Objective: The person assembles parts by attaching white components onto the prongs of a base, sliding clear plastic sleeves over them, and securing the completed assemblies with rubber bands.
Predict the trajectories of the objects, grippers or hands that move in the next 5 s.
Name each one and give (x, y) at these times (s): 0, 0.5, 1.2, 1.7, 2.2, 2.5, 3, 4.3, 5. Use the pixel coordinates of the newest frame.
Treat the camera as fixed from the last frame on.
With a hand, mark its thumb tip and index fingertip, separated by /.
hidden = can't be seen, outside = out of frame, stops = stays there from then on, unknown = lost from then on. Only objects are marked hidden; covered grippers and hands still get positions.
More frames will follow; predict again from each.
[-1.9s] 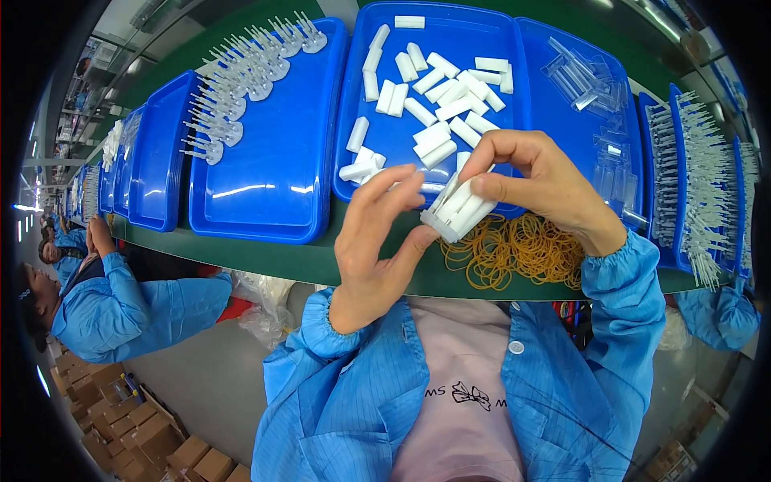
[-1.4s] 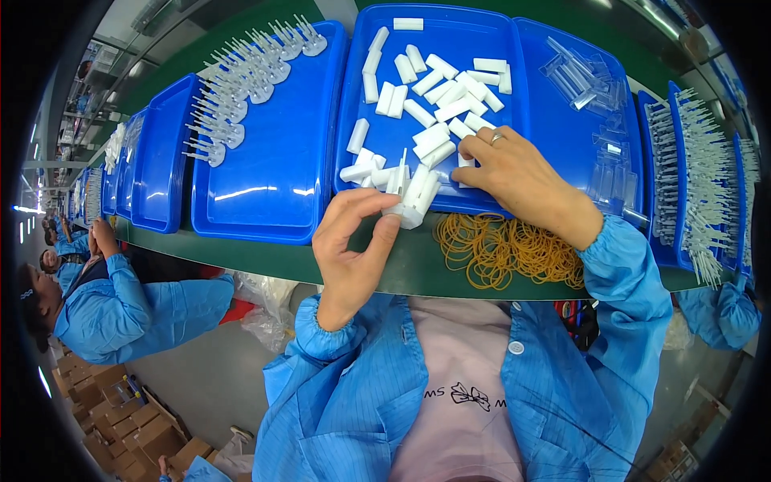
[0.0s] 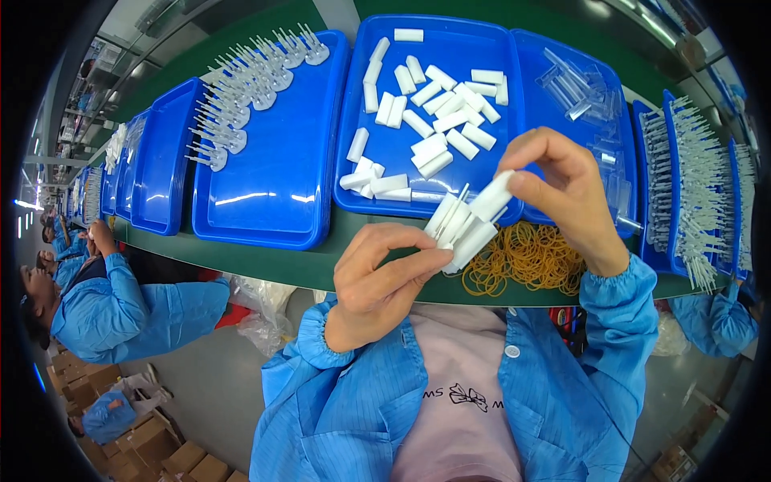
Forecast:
pronged base with white components: (460, 231) (460, 242) (452, 233) (460, 249) (471, 219) (478, 220) (490, 214) (482, 223) (492, 241)
white plastic component: (492, 196) (471, 247) (464, 237) (465, 253) hidden hidden hidden hidden hidden
clear plastic sleeve: hidden hidden hidden hidden hidden hidden hidden (574, 97) (549, 167)
left hand: (429, 271)/(446, 250) (435, 279)/(448, 257) (445, 242)/(442, 190) (450, 237)/(467, 195) (469, 266)/(434, 184) (473, 245)/(460, 211) (469, 248)/(460, 215) (460, 252)/(465, 238) (467, 284)/(484, 267)
right hand: (508, 182)/(502, 172) (484, 244)/(483, 229) (472, 229)/(470, 215) (467, 240)/(462, 221) (482, 209)/(479, 179) (475, 230)/(475, 186) (508, 204)/(497, 176) (578, 116)/(567, 103) (566, 156)/(550, 131)

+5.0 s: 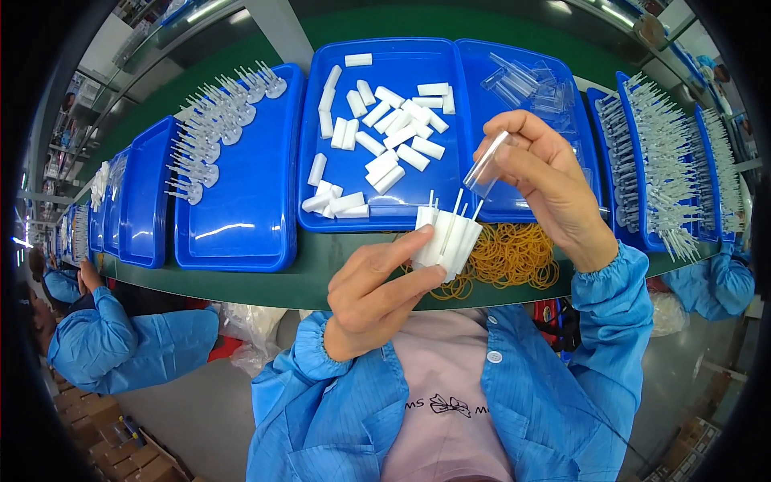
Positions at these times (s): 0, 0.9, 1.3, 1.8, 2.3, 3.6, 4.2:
pronged base with white components: (445, 243) (457, 260) (457, 263) (465, 264) (445, 244) (448, 264) (466, 280)
clear plastic sleeve: (488, 164) (472, 207) (492, 230) (477, 270) (460, 244) hidden hidden
clear plastic sleeve: hidden hidden hidden hidden hidden (478, 203) (496, 238)
left hand: (427, 287)/(437, 268) (428, 302)/(444, 284) (433, 301)/(444, 284) (449, 303)/(419, 261) (429, 267)/(418, 248) (434, 293)/(423, 285) (444, 310)/(440, 304)
right hand: (501, 150)/(486, 130) (483, 203)/(463, 175) (503, 223)/(496, 211) (487, 257)/(486, 242) (505, 204)/(493, 176) (481, 162)/(484, 172) (485, 188)/(503, 198)

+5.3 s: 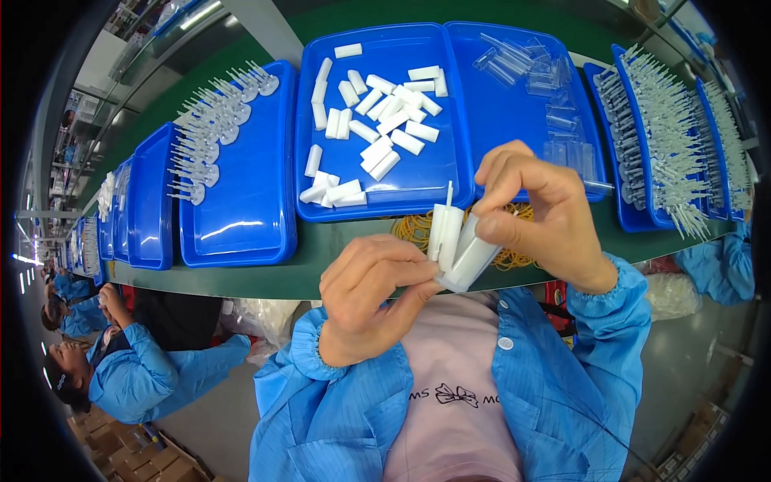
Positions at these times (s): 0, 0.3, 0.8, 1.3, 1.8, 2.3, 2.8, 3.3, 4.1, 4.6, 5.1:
pronged base with white components: (458, 247) (458, 250) (471, 256) (464, 272) (438, 244) (441, 228) (436, 220) (442, 225) (441, 233) (410, 217) (422, 218)
clear plastic sleeve: (475, 251) (474, 263) (487, 274) (480, 284) hidden hidden hidden hidden hidden hidden hidden
left hand: (430, 283)/(428, 269) (423, 283)/(429, 267) (420, 288)/(437, 270) (420, 297)/(437, 277) (410, 272)/(412, 246) (425, 255)/(415, 234) (421, 261)/(417, 245) (414, 269)/(425, 250) (410, 269)/(427, 257) (393, 255)/(390, 242) (401, 252)/(397, 240)
right hand: (474, 232)/(484, 221) (471, 247)/(477, 231) (489, 249)/(458, 233) (495, 261)/(463, 246) (469, 237)/(447, 221) (463, 234)/(447, 220) (458, 198)/(432, 166) (450, 215)/(445, 194) (437, 221)/(449, 217) (545, 99)/(541, 89) (546, 107)/(547, 93)

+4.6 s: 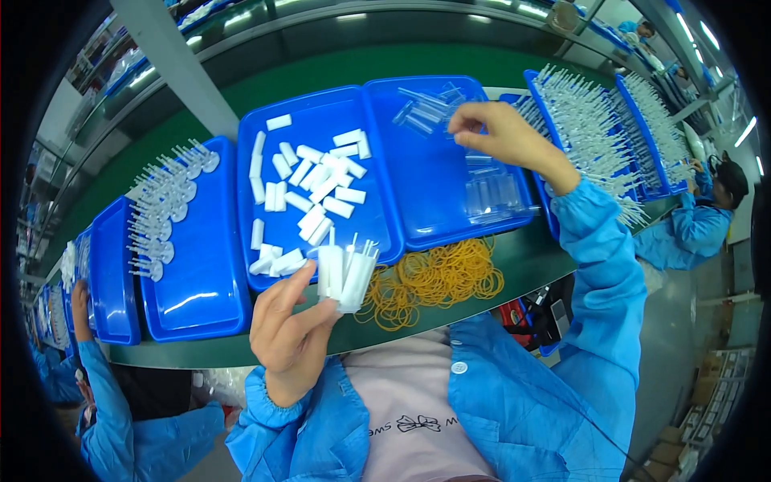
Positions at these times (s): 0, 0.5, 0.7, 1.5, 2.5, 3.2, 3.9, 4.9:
pronged base with white components: (345, 277) (355, 277) (356, 280) (357, 296) (369, 305) (386, 323) (375, 317) (374, 275)
clear plastic sleeve: hidden (462, 132) (418, 165) (382, 227) (385, 248) (404, 273) (400, 304) (388, 280)
left hand: (336, 313)/(330, 302) (343, 309)/(336, 299) (347, 312)/(334, 301) (355, 326)/(335, 321) (366, 331)/(347, 327) (378, 356)/(365, 350) (367, 346)/(351, 340) (363, 299)/(346, 293)
right hand: (456, 142)/(452, 134) (463, 147)/(462, 134) (424, 144)/(423, 139) (387, 189)/(389, 203) (377, 207)/(384, 220) (388, 235)/(399, 233) (397, 269)/(406, 263) (375, 260)/(390, 254)

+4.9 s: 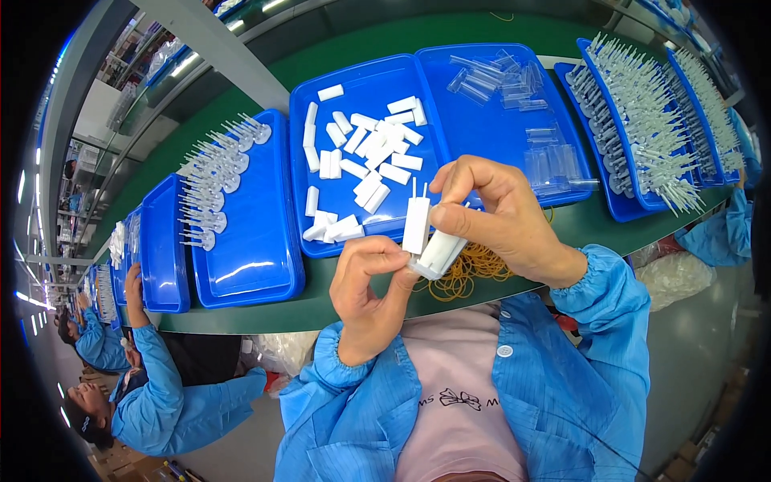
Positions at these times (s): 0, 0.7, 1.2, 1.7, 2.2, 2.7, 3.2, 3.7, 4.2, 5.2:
pronged base with white components: (431, 241) (422, 221) (420, 224) (435, 233) (430, 239) (428, 244) (427, 236) (432, 239) (437, 243) (442, 254)
clear plastic sleeve: hidden (481, 86) (465, 121) (438, 178) (447, 167) (449, 201) (451, 169) (449, 175) (438, 192) (452, 248)
left hand: (419, 266)/(402, 258) (407, 254)/(395, 244) (404, 261)/(400, 249) (412, 275)/(417, 259) (412, 281)/(414, 262) (416, 285)/(417, 268) (412, 283)/(414, 265) (415, 282)/(420, 266) (420, 285)/(422, 272) (422, 302)/(434, 287)
right hand: (433, 224)/(448, 219) (473, 96)/(479, 86) (464, 131)/(452, 107) (437, 176)/(412, 158) (441, 172)/(417, 149) (445, 208)/(420, 182) (444, 173)/(431, 140) (442, 181)/(436, 138) (434, 210)/(426, 168) (465, 230)/(461, 212)

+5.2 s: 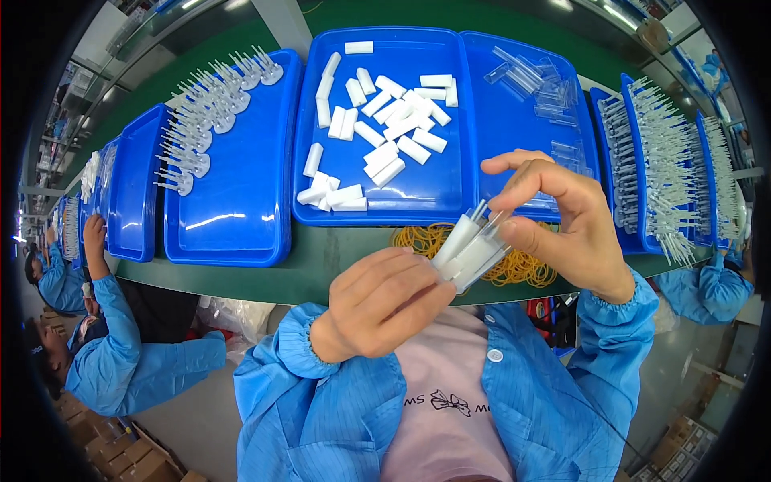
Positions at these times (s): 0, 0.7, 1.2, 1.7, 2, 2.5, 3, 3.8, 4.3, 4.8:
pronged base with white components: (467, 253) (476, 236) (445, 219) (436, 220) (446, 226) (446, 231) (458, 243) (474, 250) (477, 257) (478, 263)
clear plastic sleeve: hidden hidden hidden hidden (517, 80) (504, 151) (508, 169) (511, 211) (508, 212) (591, 204)
left hand: (429, 298)/(449, 287) (449, 267)/(430, 225) (433, 255)/(421, 235) (425, 258)/(424, 241) (431, 266)/(430, 247) (431, 273)/(430, 255) (443, 282)/(441, 264) (455, 286)/(454, 276) (460, 295)/(456, 282) (453, 304)/(461, 289)
right hand: (500, 235)/(501, 214) (502, 215)/(497, 200) (518, 143)/(509, 128) (517, 118)/(518, 109) (516, 93)/(517, 79) (501, 160)/(498, 128) (502, 157)/(488, 133) (520, 188)/(510, 182) (515, 205)/(512, 188) (583, 176)/(562, 169)

